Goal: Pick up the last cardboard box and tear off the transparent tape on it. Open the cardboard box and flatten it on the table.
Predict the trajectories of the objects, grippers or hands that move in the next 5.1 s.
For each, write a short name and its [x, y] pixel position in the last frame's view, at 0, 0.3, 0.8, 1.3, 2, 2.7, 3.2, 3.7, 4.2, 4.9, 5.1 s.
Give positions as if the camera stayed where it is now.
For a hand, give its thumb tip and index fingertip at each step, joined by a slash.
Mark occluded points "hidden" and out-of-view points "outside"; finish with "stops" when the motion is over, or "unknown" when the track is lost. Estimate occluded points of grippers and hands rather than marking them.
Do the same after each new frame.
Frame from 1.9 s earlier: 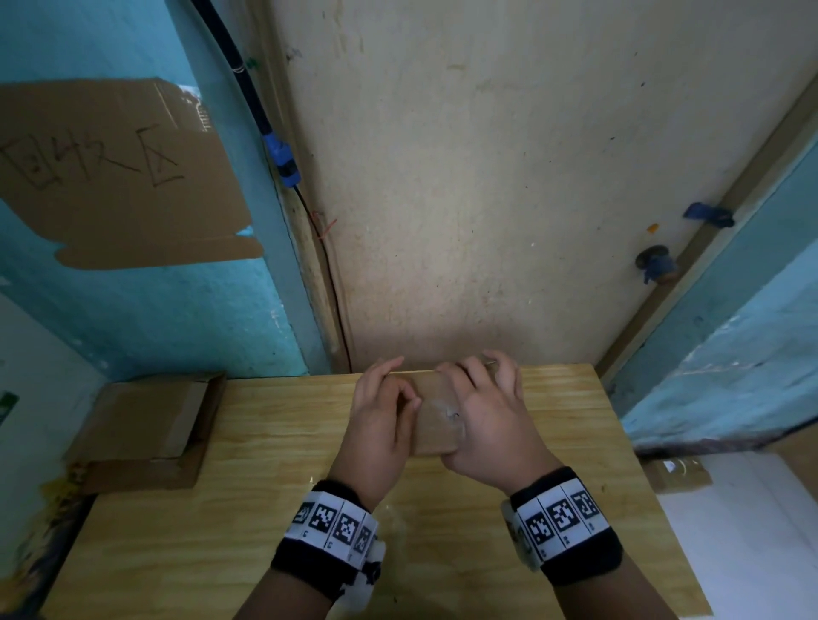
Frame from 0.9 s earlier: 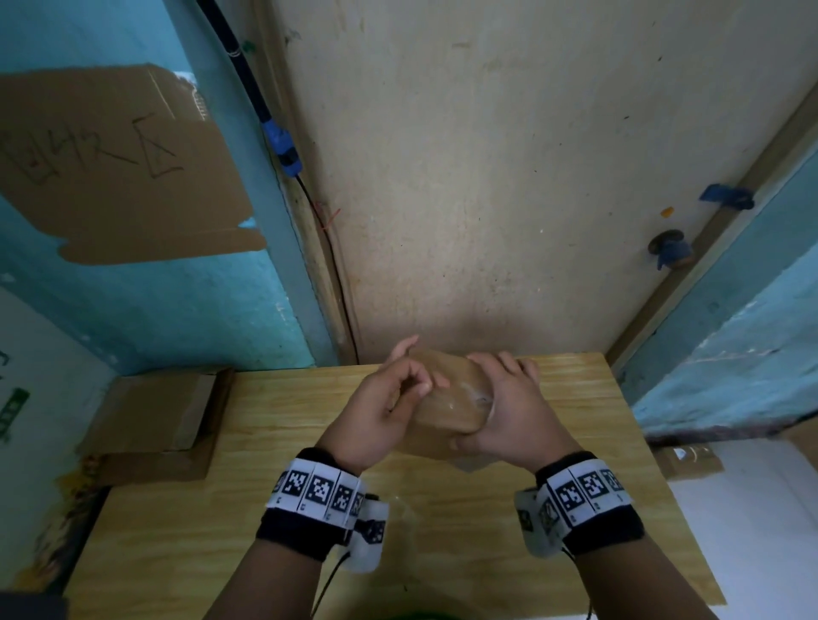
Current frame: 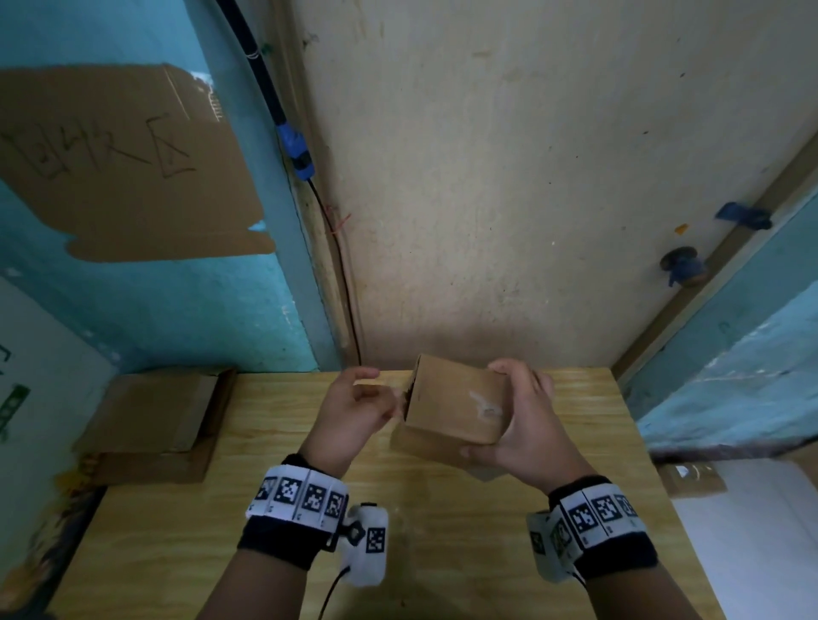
small brown cardboard box: [456, 413] [450, 423] [445, 449] [444, 461] [442, 436] [460, 408] [532, 378] [480, 428] stops
strip of transparent tape: [401, 399] [415, 399] [431, 416] [438, 408] [407, 394] [327, 479] [325, 506] [340, 470] [318, 506] [358, 455] [368, 479]
left hand: [399, 394]/[385, 376] [407, 403]/[408, 394] [422, 401]/[427, 401] [430, 388]/[443, 390] [405, 377]/[365, 354] [308, 432]/[300, 405] [316, 470]/[314, 431] [332, 428]/[339, 409] [335, 475]/[332, 416] [372, 432]/[388, 450] [399, 424]/[388, 444]
right hand: [463, 453]/[488, 372] [448, 474]/[468, 361] [441, 477]/[449, 395] [449, 483]/[447, 394] [458, 471]/[458, 386] [489, 416]/[511, 365] [540, 388]/[561, 405] [498, 427]/[517, 449] [511, 428]/[552, 412] [493, 440]/[528, 433] [490, 440]/[533, 424]

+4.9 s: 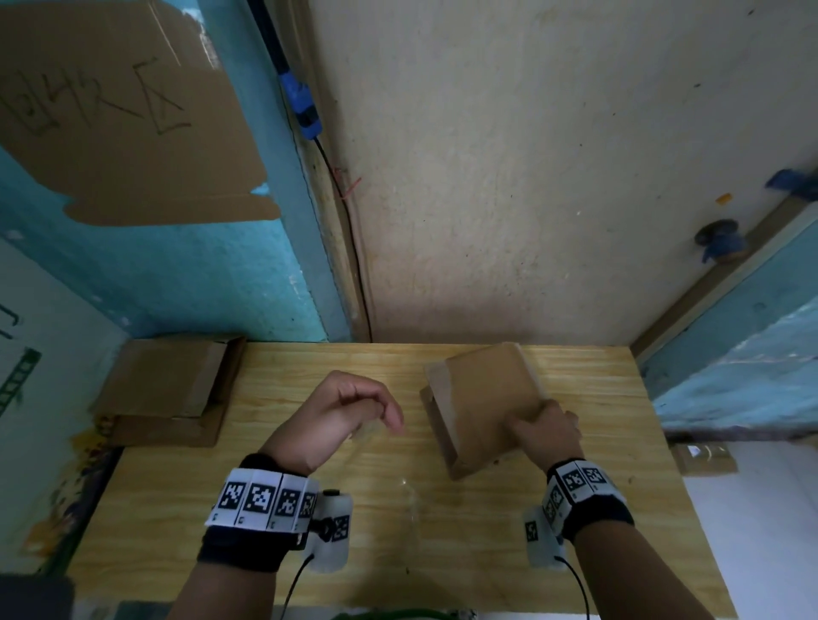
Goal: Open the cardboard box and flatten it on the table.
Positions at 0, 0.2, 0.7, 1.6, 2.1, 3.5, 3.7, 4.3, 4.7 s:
small brown cardboard box: [483, 407] [485, 407] [483, 407] [480, 413] [481, 413] [449, 388] [458, 387] [449, 364] [432, 361]
strip of transparent tape: [363, 437] [369, 465] [379, 478] [390, 477] [382, 471] [375, 476] stops
left hand: [378, 411]/[395, 430] [406, 404]/[395, 424] [375, 444]/[404, 418] [388, 447]/[362, 439] [373, 440]/[377, 441] [390, 360]/[373, 323] [381, 349]/[379, 330] [394, 387]/[395, 355] [372, 391]/[367, 365]
right hand: [503, 419]/[540, 412] [500, 419]/[546, 404] [496, 418]/[545, 409] [521, 422]/[544, 420] [522, 420]/[531, 416] [524, 345]/[516, 365] [546, 348]/[557, 387] [497, 393]/[517, 363] [495, 378]/[487, 378]

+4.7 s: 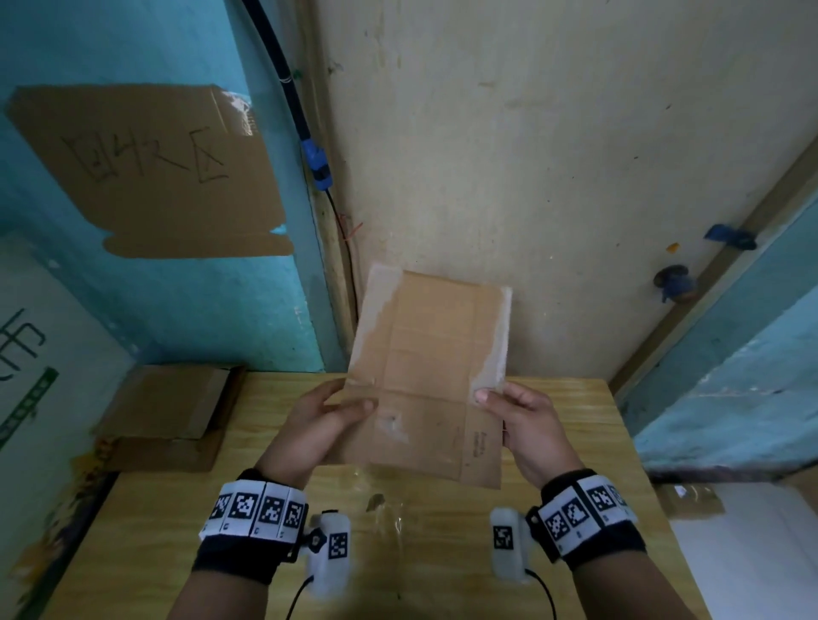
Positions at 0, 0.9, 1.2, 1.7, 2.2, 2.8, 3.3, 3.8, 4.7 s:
small brown cardboard box: [424, 376] [321, 380] [226, 413] [173, 428] [166, 413] [175, 414] [178, 411] [175, 412] [170, 413]
left hand: [372, 400]/[367, 379] [289, 421]/[297, 415] [187, 472]/[195, 458] [152, 461]/[146, 491] [138, 447]/[117, 451] [228, 437]/[226, 408] [238, 427]/[222, 385] [241, 419]/[216, 370] [269, 410]/[246, 374]
right hand: [480, 392]/[473, 393] [364, 417]/[357, 428] [369, 412]/[368, 437] [378, 436]/[365, 445] [390, 443]/[382, 451] [364, 414]/[354, 412] [367, 414]/[357, 414] [378, 435]/[368, 432] [376, 424]/[367, 419]

